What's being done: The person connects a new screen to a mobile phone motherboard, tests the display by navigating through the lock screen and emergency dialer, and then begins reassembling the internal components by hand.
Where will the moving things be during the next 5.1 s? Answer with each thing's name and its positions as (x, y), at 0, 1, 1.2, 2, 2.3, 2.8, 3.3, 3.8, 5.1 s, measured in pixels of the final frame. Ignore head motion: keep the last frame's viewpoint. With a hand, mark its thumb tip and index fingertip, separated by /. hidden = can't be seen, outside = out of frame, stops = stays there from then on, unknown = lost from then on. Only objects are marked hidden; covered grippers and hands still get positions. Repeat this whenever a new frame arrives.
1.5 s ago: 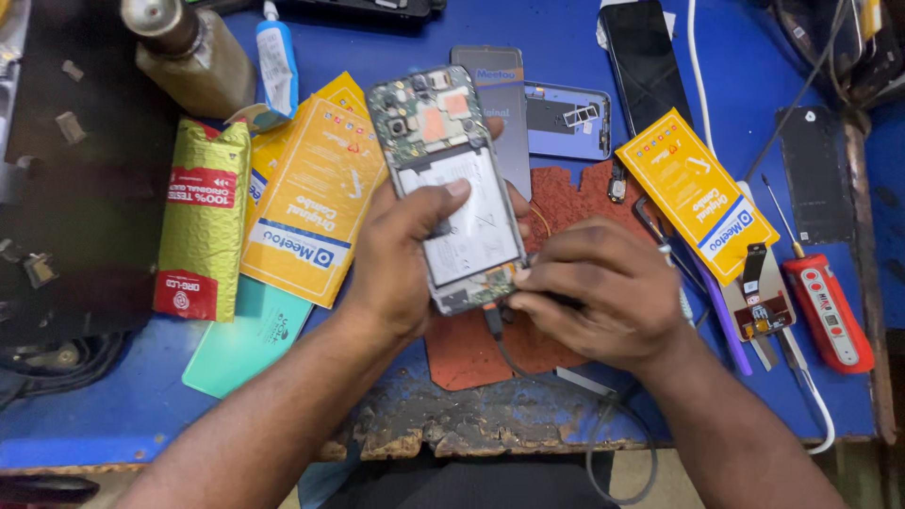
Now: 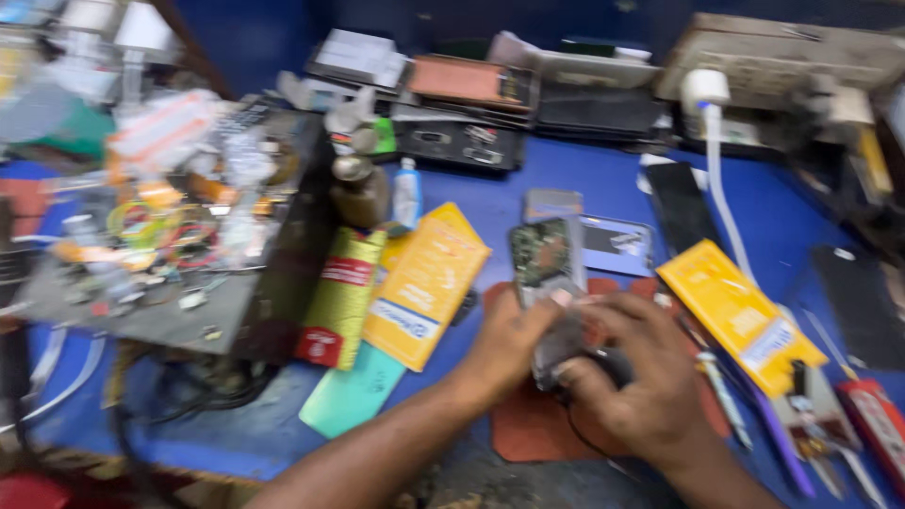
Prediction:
open-backed phone with black and yellow printed screen film: (552, 300) (558, 278) (557, 281) (557, 256) (546, 248) (548, 250) (485, 222) (546, 255) (565, 260)
gray charging cable: (594, 447) (653, 472) (648, 471) (650, 475) (650, 476) (650, 475) (664, 484) (658, 486) (668, 471)
left hand: (558, 299)/(579, 303) (534, 282)/(533, 246) (534, 284)/(534, 249) (550, 303)/(554, 286) (542, 287)/(544, 274) (547, 290)/(548, 277) (498, 248)/(501, 236) (532, 274)/(538, 261) (561, 301)/(563, 285)
right hand: (566, 367)/(591, 305) (581, 334)/(571, 299) (581, 334)/(569, 302) (584, 327)/(580, 307) (562, 346)/(550, 343) (566, 343)/(557, 346) (583, 343)/(576, 354) (574, 345)/(562, 355) (599, 328)/(583, 314)

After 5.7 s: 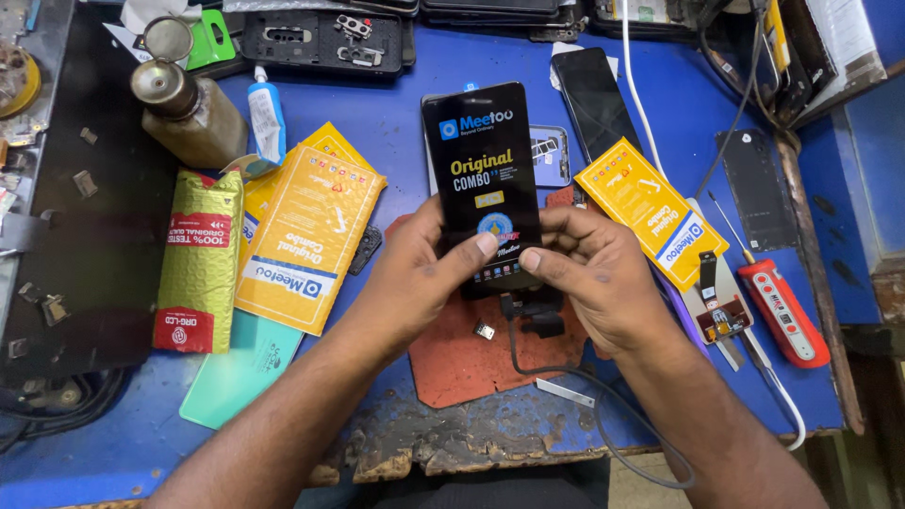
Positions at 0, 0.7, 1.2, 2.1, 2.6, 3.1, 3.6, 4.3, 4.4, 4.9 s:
open-backed phone with black and yellow printed screen film: (484, 191) (487, 193) (500, 209) (638, 209) (641, 199) stops
phone with orange and blue banded screen film: (423, 173) (423, 173) (423, 173) (423, 173) (423, 173) (423, 173) (441, 178) (429, 163) (406, 179) (435, 201)
gray charging cable: (611, 392) (609, 396) (601, 411) (662, 406) (688, 361) stops
left hand: (491, 241)/(494, 209) (478, 231)/(486, 204) (485, 245)/(499, 220) (390, 176)/(402, 162) (391, 177)/(403, 159) (358, 167)/(364, 148) (359, 162)/(363, 143) (390, 170)/(372, 135) (404, 177)/(402, 139) (429, 190)/(424, 158)
right hand: (530, 257)/(524, 227) (533, 257)/(523, 217) (542, 270)/(530, 224) (667, 244)/(661, 206) (725, 229)/(728, 195) (521, 226)/(518, 187) (421, 216)/(482, 110) (424, 230)/(493, 98) (409, 251)/(466, 109) (462, 251)/(471, 180)

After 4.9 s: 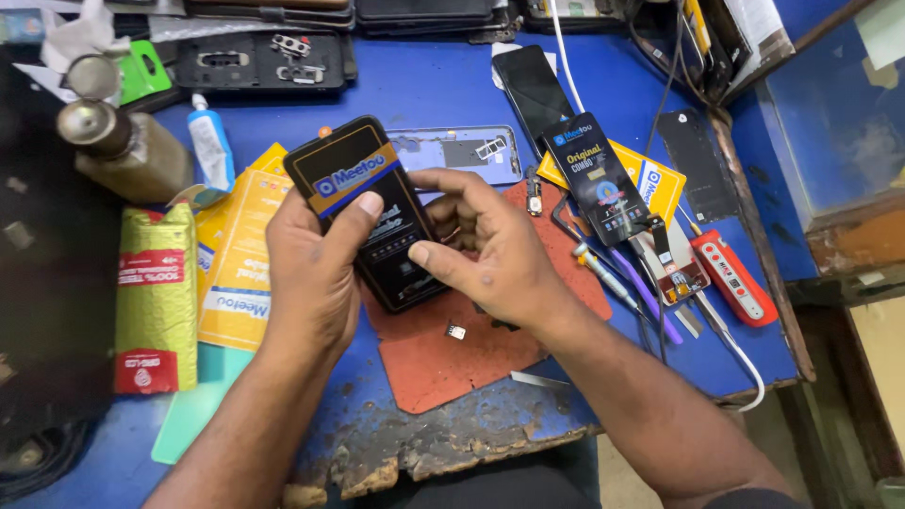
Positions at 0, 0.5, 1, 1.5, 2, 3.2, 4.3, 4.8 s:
phone with orange and blue banded screen film: (372, 215) (368, 212) (392, 237) (408, 245) (411, 250) (350, 215) (336, 218) (374, 238)
left hand: (372, 200)/(363, 168) (373, 200)/(362, 174) (389, 228)/(388, 204) (399, 242)/(392, 215) (400, 244)/(393, 219) (284, 187)/(402, 163) (280, 171)/(404, 162) (305, 184)/(442, 215)
right hand: (418, 257)/(417, 182) (410, 258)/(414, 232) (442, 244)/(440, 240) (446, 261)/(454, 255) (446, 267)/(454, 261) (421, 261)/(412, 233) (428, 241)/(406, 196) (476, 201)/(461, 194)

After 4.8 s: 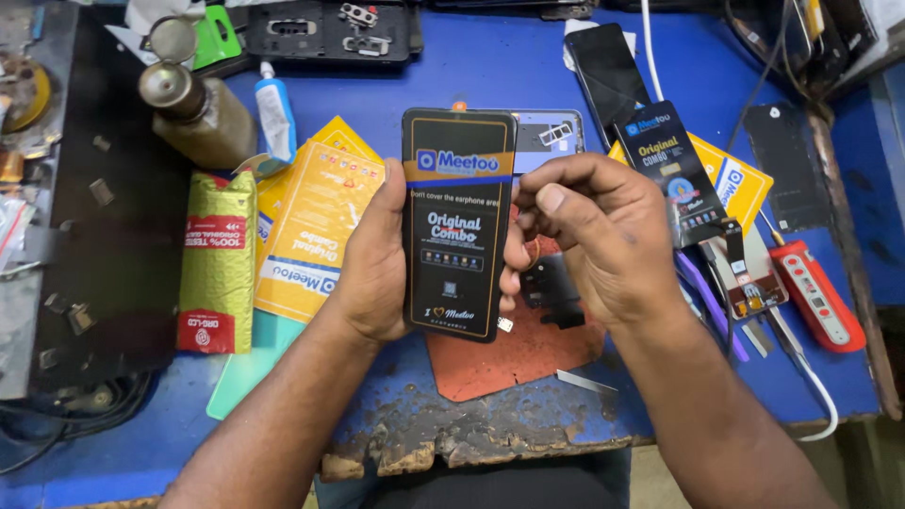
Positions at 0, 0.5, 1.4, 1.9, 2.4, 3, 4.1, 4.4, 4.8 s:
phone with orange and blue banded screen film: (457, 223) (475, 248) (476, 246) (481, 245) (442, 200) (442, 197) (414, 183) (408, 182) (404, 181)
left hand: (379, 158)/(512, 204) (408, 173)/(527, 225) (409, 176)/(524, 225) (412, 174)/(525, 227) (370, 160)/(473, 179) (373, 158)/(464, 172) (332, 150)/(441, 155) (327, 152)/(434, 154) (320, 151)/(437, 152)
right hand: (552, 194)/(536, 185) (546, 217)/(547, 224) (551, 215)/(555, 223) (553, 211)/(554, 211) (529, 199)/(526, 172) (495, 215)/(505, 140) (460, 264)/(416, 234) (472, 252)/(434, 220) (470, 259)/(432, 232)

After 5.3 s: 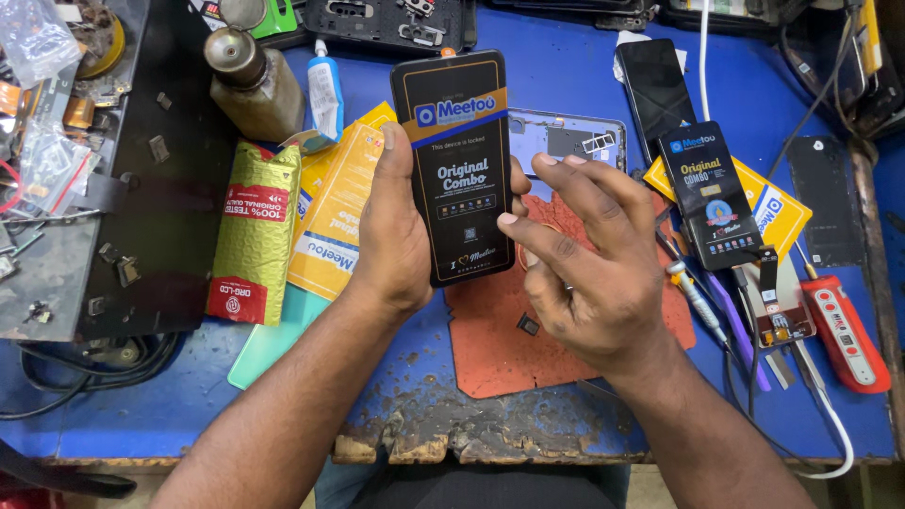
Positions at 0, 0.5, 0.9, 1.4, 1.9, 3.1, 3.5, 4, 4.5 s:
phone with orange and blue banded screen film: (458, 168) (455, 165) (456, 169) (478, 181) (461, 164) (456, 166) (465, 172) (444, 164) (447, 164)
left hand: (381, 127)/(499, 149) (381, 118)/(494, 154) (380, 127)/(492, 148) (400, 135)/(515, 153) (383, 129)/(503, 140) (375, 137)/(498, 147) (391, 144)/(469, 136) (363, 135)/(487, 142) (365, 130)/(492, 146)
right hand: (544, 246)/(507, 221) (515, 288)/(464, 265) (501, 286)/(453, 266) (549, 235)/(516, 202) (531, 258)/(494, 231) (513, 253)/(493, 209) (480, 282)/(456, 238) (519, 255)/(490, 223) (524, 267)/(485, 242)

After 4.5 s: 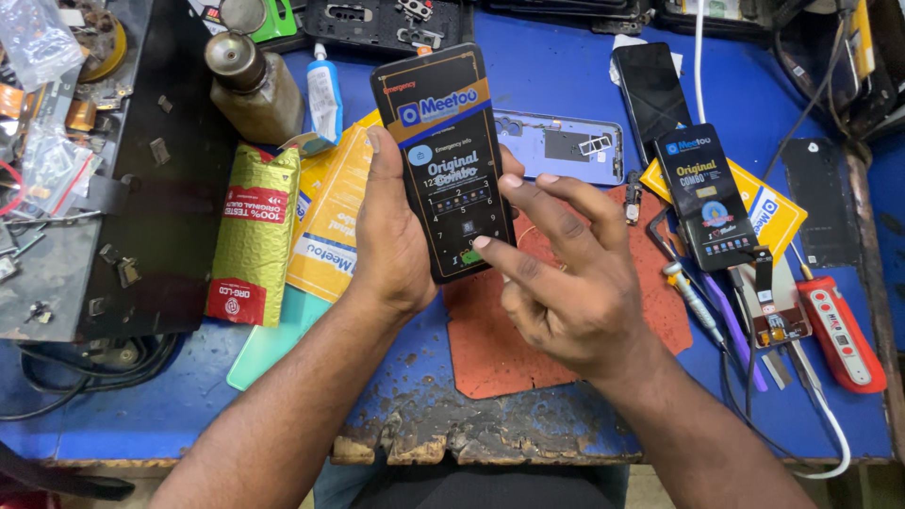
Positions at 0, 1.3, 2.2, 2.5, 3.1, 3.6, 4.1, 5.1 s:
phone with orange and blue banded screen film: (447, 164) (434, 155) (460, 165) (463, 166) (500, 202) (479, 180) (466, 172) (484, 182)
left hand: (365, 130)/(491, 146) (347, 126)/(475, 133) (377, 129)/(505, 143) (385, 133)/(506, 138) (436, 157)/(507, 165) (407, 140)/(500, 156) (385, 127)/(505, 139) (403, 140)/(504, 141)
right hand: (523, 267)/(484, 242) (540, 245)/(511, 223) (514, 265)/(480, 222) (541, 234)/(521, 194) (558, 222)/(575, 160) (511, 260)/(505, 211) (527, 243)/(511, 210) (515, 302)/(477, 286)

